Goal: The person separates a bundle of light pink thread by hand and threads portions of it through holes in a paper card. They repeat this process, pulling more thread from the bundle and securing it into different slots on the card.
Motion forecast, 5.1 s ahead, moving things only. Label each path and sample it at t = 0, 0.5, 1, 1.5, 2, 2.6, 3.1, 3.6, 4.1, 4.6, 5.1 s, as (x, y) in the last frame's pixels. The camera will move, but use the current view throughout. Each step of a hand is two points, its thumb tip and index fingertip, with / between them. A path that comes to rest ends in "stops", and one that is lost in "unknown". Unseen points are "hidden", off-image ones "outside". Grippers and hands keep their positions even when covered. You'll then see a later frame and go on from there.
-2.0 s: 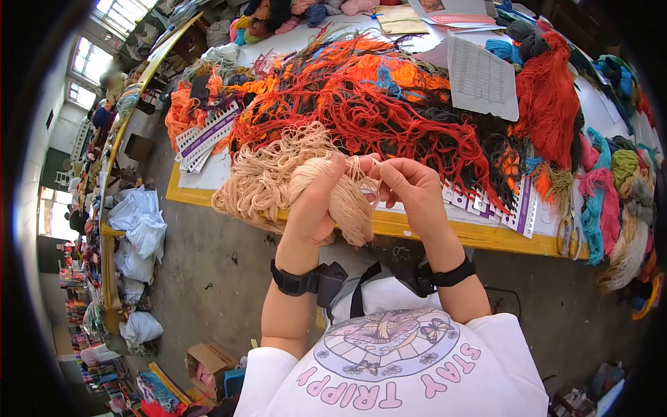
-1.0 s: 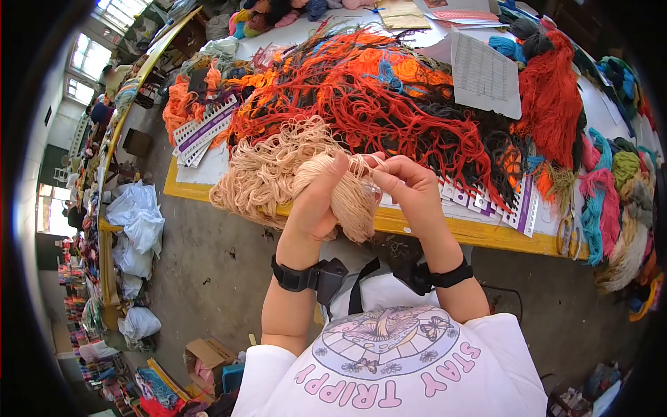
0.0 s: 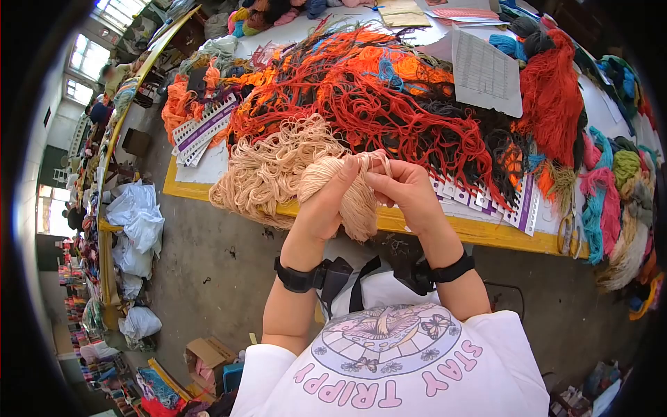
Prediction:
light pink thread bundle: (336, 183) (338, 186) (333, 185) (319, 207) (274, 241) (353, 186) (354, 188) (357, 187) (334, 184) (359, 182) (270, 167)
light pink thread strands: hidden (379, 153) (375, 166) (371, 173) (505, 204) (478, 196) (479, 197) (482, 197) (480, 197) (480, 195) (326, 149)
left hand: (346, 155)/(378, 158) (340, 152)/(375, 158) (351, 159)/(374, 156) (287, 167)/(303, 154) (160, 237)/(166, 223) (400, 182)/(401, 181) (385, 178)/(384, 174) (398, 184)/(401, 185) (369, 177)/(368, 177) (391, 181)/(391, 184) (262, 120)/(262, 117)
right hand: (370, 176)/(366, 179) (401, 152)/(391, 160) (376, 171)/(372, 174) (402, 163)/(394, 171) (591, 195)/(593, 200) (416, 168)/(396, 177) (407, 182)/(408, 177) (409, 187)/(408, 183) (413, 178)/(406, 179) (407, 182)/(405, 175) (404, 169)/(403, 168)

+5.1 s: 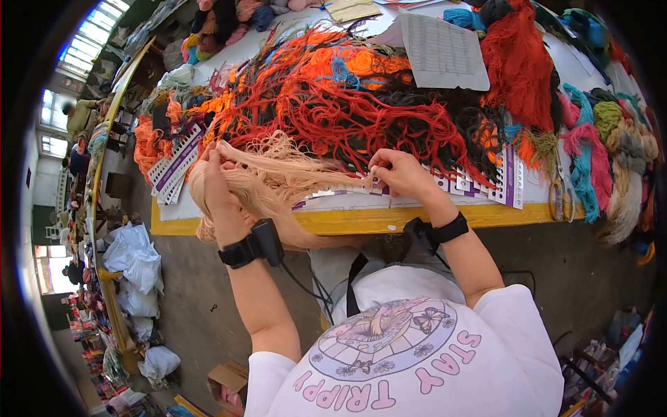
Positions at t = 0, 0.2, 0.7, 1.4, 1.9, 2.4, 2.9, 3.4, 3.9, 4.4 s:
light pink thread bundle: (242, 196) (304, 196) (330, 196) (282, 215) (319, 198) (311, 197) (312, 193) (316, 199) stops
light pink thread strands: (292, 167) (350, 182) (366, 178) (331, 179) hidden hidden hidden hidden hidden hidden
left hand: (223, 151)/(224, 147) (327, 177)/(324, 166) (369, 186)/(354, 184) (259, 178)/(275, 173) (343, 176)/(361, 162) (326, 165)/(349, 160) (318, 160)/(346, 157) (324, 165)/(356, 157) (315, 169)/(354, 159) (320, 167)/(352, 168)
right hand: (375, 170)/(374, 169) (373, 174)/(374, 171) (376, 182)/(377, 178) (368, 176)/(368, 169) (352, 190)/(349, 194) (364, 166)/(359, 172) (363, 160)/(353, 168) (349, 176)/(348, 179) (355, 171)/(351, 178) (357, 181)/(347, 180)

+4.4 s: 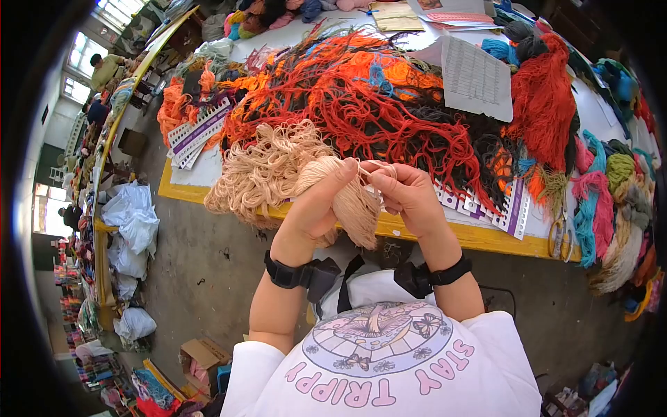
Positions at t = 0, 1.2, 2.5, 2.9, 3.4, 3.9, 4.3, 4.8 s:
light pink thread bundle: (338, 190) (327, 185) (357, 192) (362, 193) (359, 193) (358, 194) (340, 190) (366, 192)
light pink thread strands: (375, 168) (371, 163) (411, 185) (411, 180) (404, 187) (405, 185) (381, 182) (405, 179)
left hand: (348, 157)/(375, 165) (349, 163)/(360, 160) (401, 187)/(402, 187) (401, 186)/(395, 190) (397, 190)/(398, 192) (400, 191)/(399, 196) (374, 184)/(370, 184) (384, 179)/(388, 181)
right hand: (377, 177)/(368, 175) (394, 165)/(388, 165) (410, 188)/(408, 187) (413, 185)/(411, 187) (410, 192)/(411, 189) (410, 190)/(411, 192) (411, 184)/(407, 188) (409, 189)/(413, 185)

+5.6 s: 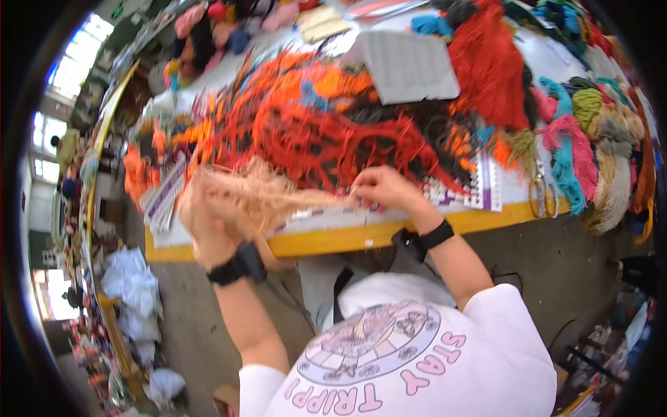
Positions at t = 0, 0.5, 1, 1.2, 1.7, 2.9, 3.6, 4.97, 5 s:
light pink thread bundle: (221, 211) (309, 214) (309, 212) (279, 214) (273, 232) (283, 232) (282, 233) (263, 261) (259, 265)
light pink thread strands: (281, 192) (341, 200) (344, 200) (324, 200) hidden hidden hidden hidden hidden
light pink thread strands: hidden hidden hidden hidden hidden (312, 193) (310, 211) (405, 190) (429, 192)
left hand: (205, 176)/(216, 177) (341, 202)/(337, 197) (332, 202)/(329, 194) (295, 189)/(289, 184) (274, 204)/(310, 193) (277, 201)/(309, 195) (292, 206)/(311, 200) (190, 250)/(194, 235) (183, 261)/(186, 249)
right hand: (358, 190)/(357, 191) (357, 201)/(358, 198) (355, 202)/(357, 192) (349, 205)/(352, 194) (299, 221)/(298, 220) (325, 196)/(320, 201) (322, 209)/(319, 216) (486, 152)/(488, 158) (517, 159)/(520, 165)

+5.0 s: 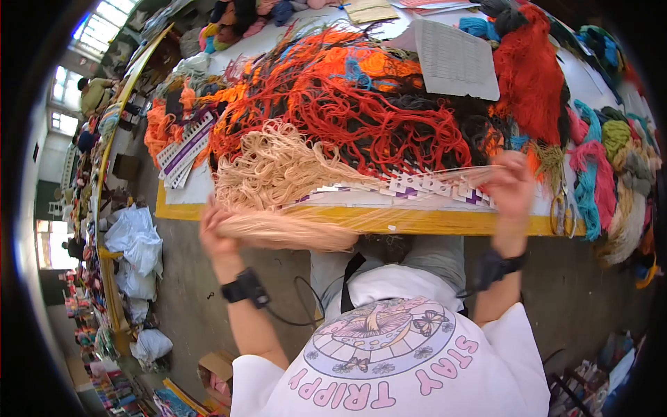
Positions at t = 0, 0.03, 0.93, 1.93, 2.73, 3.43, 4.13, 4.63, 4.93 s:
light pink thread bundle: (279, 230) (274, 234) (356, 190) (359, 189) (355, 194) (298, 201) (344, 191) (346, 191) (284, 200)
light pink thread strands: (443, 177) (465, 184) (407, 178) (403, 180) (391, 177) (331, 162) (383, 183) (387, 182) (362, 178)
left hand: (205, 208)/(211, 194) (194, 220)/(200, 207) (398, 181)/(399, 181) (397, 184)/(402, 187) (371, 167)/(378, 172) (257, 138)/(265, 133) (378, 183)/(378, 178) (368, 181)/(370, 173) (277, 175)/(280, 168)
right hand: (522, 157)/(523, 163) (548, 171)/(550, 177) (409, 184)/(402, 182) (410, 187)/(409, 185) (408, 183)/(406, 180) (406, 177)/(403, 176) (400, 187)/(401, 181) (398, 189)/(401, 179) (395, 190)/(396, 176)

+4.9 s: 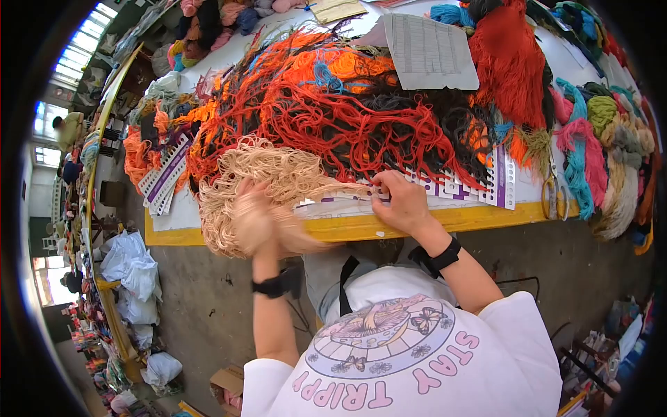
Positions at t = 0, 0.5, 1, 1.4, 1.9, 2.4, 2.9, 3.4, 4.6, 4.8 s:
light pink thread bundle: (267, 221) (201, 325) (240, 277) (260, 229) (229, 218) (233, 230) (235, 232) (238, 225) (241, 222) (237, 228)
left hand: (256, 196)/(258, 189) (151, 350)/(151, 346) (218, 256)/(237, 239) (256, 202)/(298, 183) (173, 169)/(252, 137) (175, 172)/(259, 143) (219, 174)/(251, 173) (223, 167)/(249, 161) (218, 167)/(241, 164) (215, 172)/(238, 167)
right hand: (378, 196)/(378, 182) (355, 210)/(345, 196) (283, 203)/(281, 197) (289, 206)/(286, 207) (273, 134)/(266, 145) (246, 195)/(247, 195) (272, 162)/(270, 173) (261, 175)/(264, 180) (265, 170)/(261, 173) (266, 165)/(261, 169)

